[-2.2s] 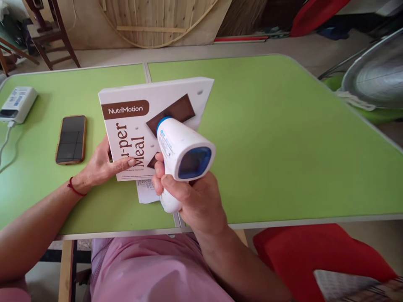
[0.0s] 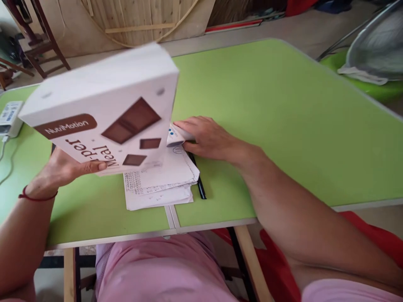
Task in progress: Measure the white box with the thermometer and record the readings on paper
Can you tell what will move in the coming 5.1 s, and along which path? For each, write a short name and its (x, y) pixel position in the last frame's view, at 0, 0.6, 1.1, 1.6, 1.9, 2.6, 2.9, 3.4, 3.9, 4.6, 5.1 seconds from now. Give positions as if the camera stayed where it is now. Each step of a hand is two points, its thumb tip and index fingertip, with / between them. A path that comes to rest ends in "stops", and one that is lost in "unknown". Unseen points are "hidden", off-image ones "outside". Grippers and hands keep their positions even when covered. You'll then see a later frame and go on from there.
white NutriMotion Super Meal box: (108, 113) (122, 108) (130, 105) stops
black pen: (199, 182) (199, 182) (202, 174) (207, 159) (195, 172) (189, 180) (188, 180) (190, 181) (194, 181) (198, 179) (198, 181)
left hand: (110, 163)/(106, 138) (118, 145)/(114, 133) (148, 224)/(161, 183) (159, 240)/(168, 187) (163, 232)/(161, 200) (166, 226)/(158, 193) stops
right hand: (180, 141)/(170, 130) (191, 160)/(196, 157) unknown

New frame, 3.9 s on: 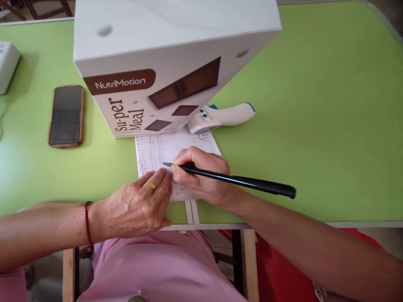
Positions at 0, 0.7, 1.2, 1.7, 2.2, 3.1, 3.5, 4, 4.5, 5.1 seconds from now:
white NutriMotion Super Meal box: (166, 65) (166, 65) (166, 65) (166, 65) (166, 65) (166, 65) (166, 65) (166, 65) (151, 71) (139, 70)
white and blue infrared thermometer: (218, 117) (218, 117) (218, 117) (218, 117) (218, 117) (218, 117) (218, 117) (218, 117) (218, 117) (210, 121)
black pen: (230, 179) (235, 177) (233, 179) (238, 176) (243, 175) (235, 175) (234, 175) (234, 181) (213, 194) (213, 194)
left hand: (178, 217)/(170, 185) (177, 218)/(169, 185) (178, 218)/(170, 185) (179, 218)/(169, 186) (178, 219)/(169, 186) (177, 219)/(169, 185) (178, 219)/(168, 185) (185, 231)/(169, 192) (134, 128)/(114, 75) (123, 128)/(120, 94)
right hand: (173, 165)/(179, 174) (175, 164)/(183, 173) (174, 165)/(183, 174) (176, 163)/(187, 173) (179, 163)/(188, 173) (176, 164)/(184, 173) (177, 164)/(184, 173) (198, 154)/(185, 158) (216, 141)/(190, 142) (203, 131)/(199, 113)

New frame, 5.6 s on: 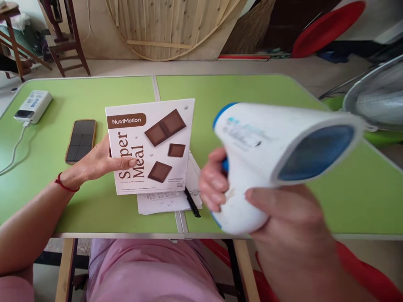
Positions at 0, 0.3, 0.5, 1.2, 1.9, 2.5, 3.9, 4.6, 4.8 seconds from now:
white NutriMotion Super Meal box: (150, 148) (152, 151) (151, 152) (151, 152) (151, 150) (152, 153) (150, 116) stops
white and blue infrared thermometer: (264, 159) (199, 174) (180, 176) (181, 174) (181, 172) (229, 137) (205, 158) stops
black pen: (191, 200) (191, 200) (191, 200) (191, 200) (191, 200) (191, 200) (188, 188) (201, 180) (199, 187)
left hand: (142, 164)/(143, 153) (141, 173)/(139, 159) (142, 174)/(140, 159) (140, 176)/(139, 160) (141, 174)/(139, 159) (138, 178)/(141, 155) unknown
right hand: (227, 185)/(210, 166) (170, 196)/(167, 180) (153, 198)/(162, 194) (152, 195)/(160, 201) (149, 194)/(159, 197) (218, 163)/(214, 145) (186, 182)/(171, 178) (166, 181)/(164, 182) (166, 182)/(167, 184)

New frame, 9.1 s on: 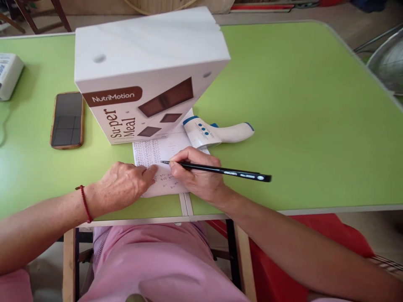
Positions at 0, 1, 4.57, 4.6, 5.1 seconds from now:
white and blue infrared thermometer: (215, 133) (215, 133) (203, 134) stops
black pen: (217, 169) (194, 165) (176, 155) stops
left hand: (148, 176)/(148, 174) (138, 177)/(144, 181) unknown
right hand: (172, 162)/(174, 169) (195, 145)/(175, 138) (211, 142)/(204, 130) (211, 142)/(204, 130) (207, 145)/(198, 127)

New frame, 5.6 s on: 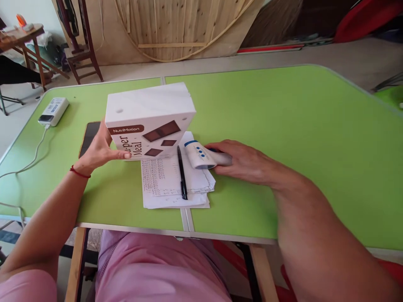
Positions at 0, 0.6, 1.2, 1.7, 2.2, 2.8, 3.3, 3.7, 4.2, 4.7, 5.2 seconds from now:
white NutriMotion Super Meal box: (152, 129) (151, 136) (159, 151) (159, 151) (156, 150) (154, 150) (155, 152) (131, 105) (147, 123) stops
white and blue infrared thermometer: (207, 157) (230, 171) (174, 174) (173, 175) (174, 175) (179, 176) (212, 156) (202, 155) (210, 157) stops
black pen: (182, 173) (182, 173) (182, 173) (182, 173) (182, 173) (182, 173) (182, 173) (182, 173) (182, 173) (233, 191) (220, 187)
right hand: (213, 165)/(201, 150) (207, 191)/(201, 168) (153, 188)/(157, 182) (150, 188)/(151, 189) (152, 192)/(158, 199) (155, 195)/(162, 204) (206, 162)/(198, 147) (214, 161)/(197, 145) (188, 165)/(174, 168) (194, 178)/(195, 181) (175, 181)/(179, 185)

